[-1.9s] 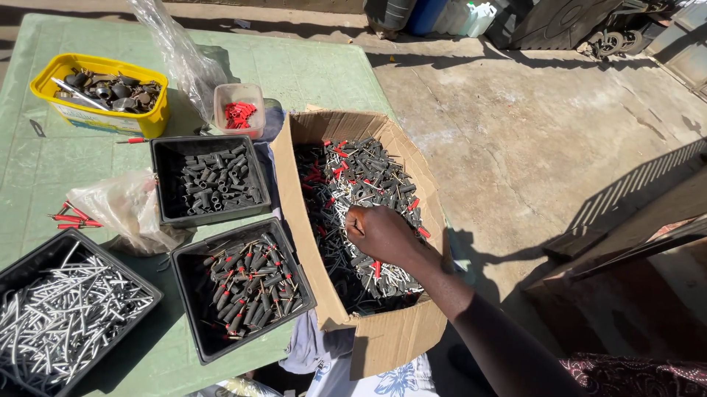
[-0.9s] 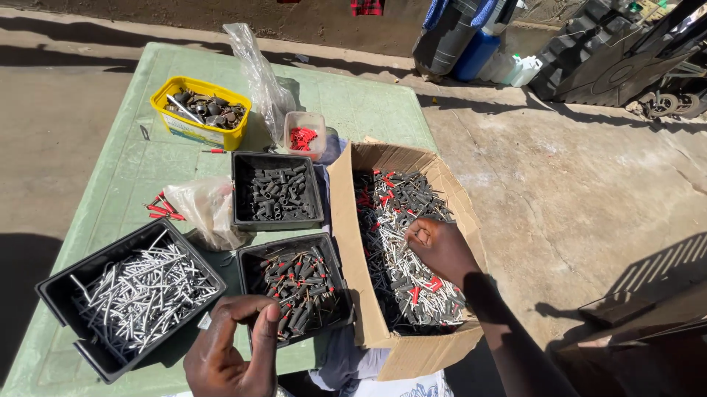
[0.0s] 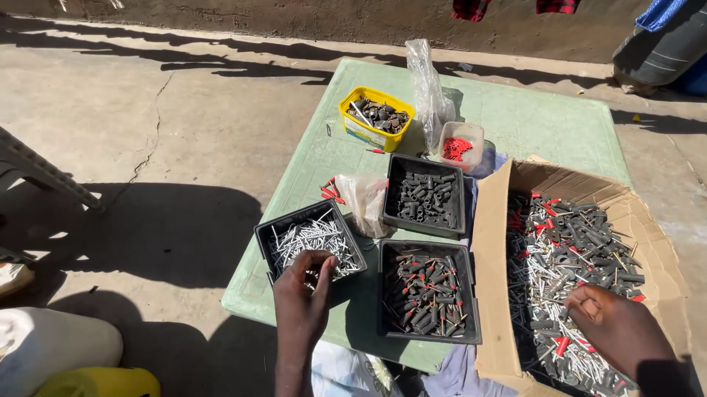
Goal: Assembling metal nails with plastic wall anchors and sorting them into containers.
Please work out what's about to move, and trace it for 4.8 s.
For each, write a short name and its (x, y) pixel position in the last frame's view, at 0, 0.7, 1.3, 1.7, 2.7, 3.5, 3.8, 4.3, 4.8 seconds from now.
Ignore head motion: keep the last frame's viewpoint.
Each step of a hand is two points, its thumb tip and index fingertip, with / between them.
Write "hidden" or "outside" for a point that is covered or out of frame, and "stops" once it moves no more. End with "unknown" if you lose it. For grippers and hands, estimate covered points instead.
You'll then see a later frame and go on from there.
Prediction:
left hand: (326, 272)/(336, 267) (376, 278)/(377, 273) (430, 303)/(431, 283) (415, 302)/(429, 286) (423, 299)/(425, 291) (417, 299)/(421, 293) stops
right hand: (575, 314)/(569, 316) (573, 296)/(573, 301) (579, 274)/(583, 259) (591, 291)/(590, 280) (631, 330)/(607, 316) (622, 316)/(614, 324) (581, 323)/(582, 312) (639, 282)/(629, 267) (617, 308)/(604, 295)

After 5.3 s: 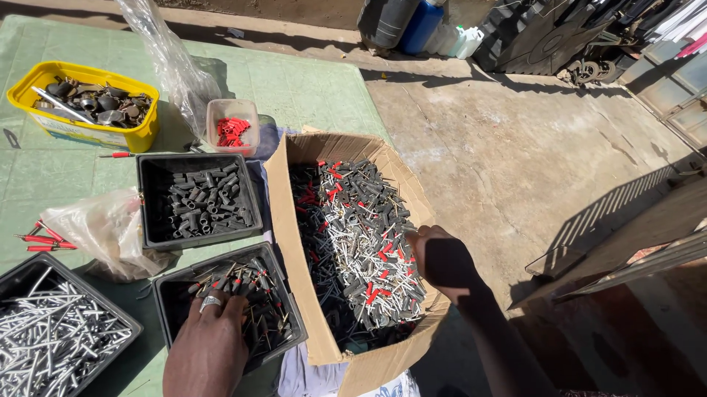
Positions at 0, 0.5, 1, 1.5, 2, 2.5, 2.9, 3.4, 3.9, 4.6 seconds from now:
right hand: (417, 251)/(413, 254) (407, 231)/(404, 220) (393, 223)/(394, 231) (330, 250)/(322, 236) (323, 226)/(312, 208) (348, 212)/(350, 211) (320, 209)/(316, 192) (336, 222)/(335, 225) (347, 240)/(345, 232) (374, 260)/(366, 255)

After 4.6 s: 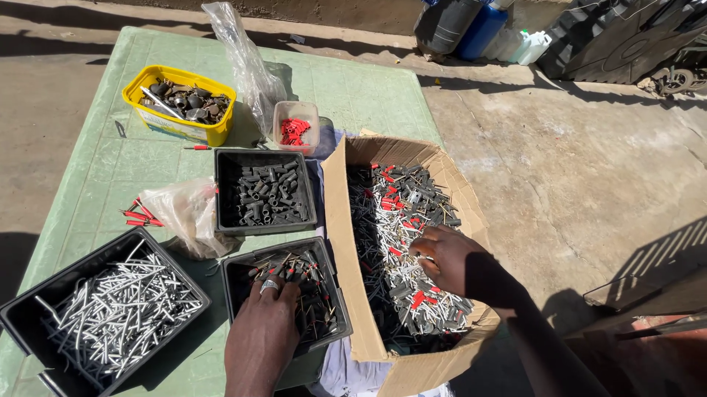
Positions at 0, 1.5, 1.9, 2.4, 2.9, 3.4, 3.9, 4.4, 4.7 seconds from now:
right hand: (421, 263)/(413, 258) (418, 277)/(413, 265) (444, 273)/(423, 264) (419, 274)/(418, 267) (404, 265)/(396, 257) (430, 249)/(430, 255) (410, 250)/(414, 249) (407, 250)/(393, 242) (412, 258)/(407, 258)

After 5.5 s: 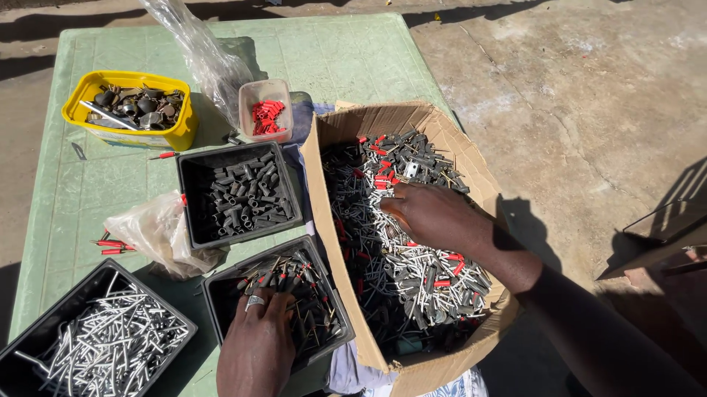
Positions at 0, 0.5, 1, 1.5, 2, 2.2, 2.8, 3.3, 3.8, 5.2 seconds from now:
right hand: (393, 216)/(395, 212) (418, 278)/(396, 243) (430, 312)/(397, 245) (419, 256)/(404, 238) (431, 266)/(416, 243) (414, 242)/(413, 232) (466, 238)/(463, 236) (438, 207)/(432, 211) (417, 194)/(415, 199) (377, 152)/(362, 139)

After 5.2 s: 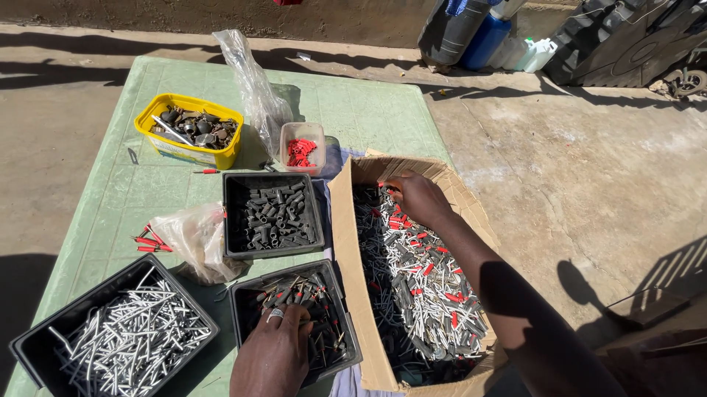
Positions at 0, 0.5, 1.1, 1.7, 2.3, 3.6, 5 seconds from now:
red plastic anchor with nail: hidden (393, 194) (407, 209) (386, 285) (417, 234) hidden hidden
left hand: (309, 327)/(304, 323) (308, 326)/(304, 322) (303, 325)/(298, 316) (290, 317)/(284, 316) (294, 318)/(288, 302) (276, 315)/(282, 303) (280, 320)/(285, 302)
right hand: (396, 196)/(383, 183) (392, 199)/(396, 196) (402, 197)/(408, 198) (390, 274)/(391, 271) (413, 215)/(417, 215) (381, 263)/(377, 266) (387, 241)/(379, 236)

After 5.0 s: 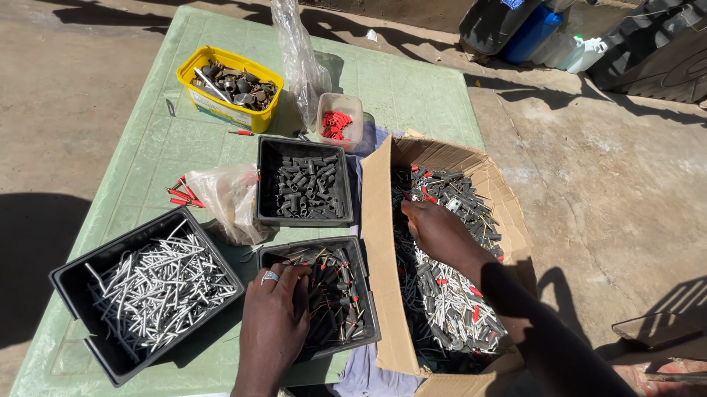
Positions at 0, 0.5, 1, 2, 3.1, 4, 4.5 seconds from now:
red plastic anchor with nail: hidden hidden hidden (364, 273) (352, 286) (351, 289) (349, 292)
dark grey plastic anchor sleeve: hidden (406, 218) (333, 280) (327, 284) (340, 287) hidden hidden
left hand: (302, 288)/(309, 271) (311, 287)/(309, 264) (337, 284)/(342, 275) (327, 287)/(334, 270) (341, 284)/(343, 282) (331, 309)/(338, 288) (338, 300)/(335, 290)
right hand: (415, 225)/(406, 219) (420, 222)/(412, 216) (359, 279)/(352, 277) (379, 273)/(367, 266) (368, 281)/(360, 285) (369, 286)/(358, 291) (364, 292)/(355, 291)

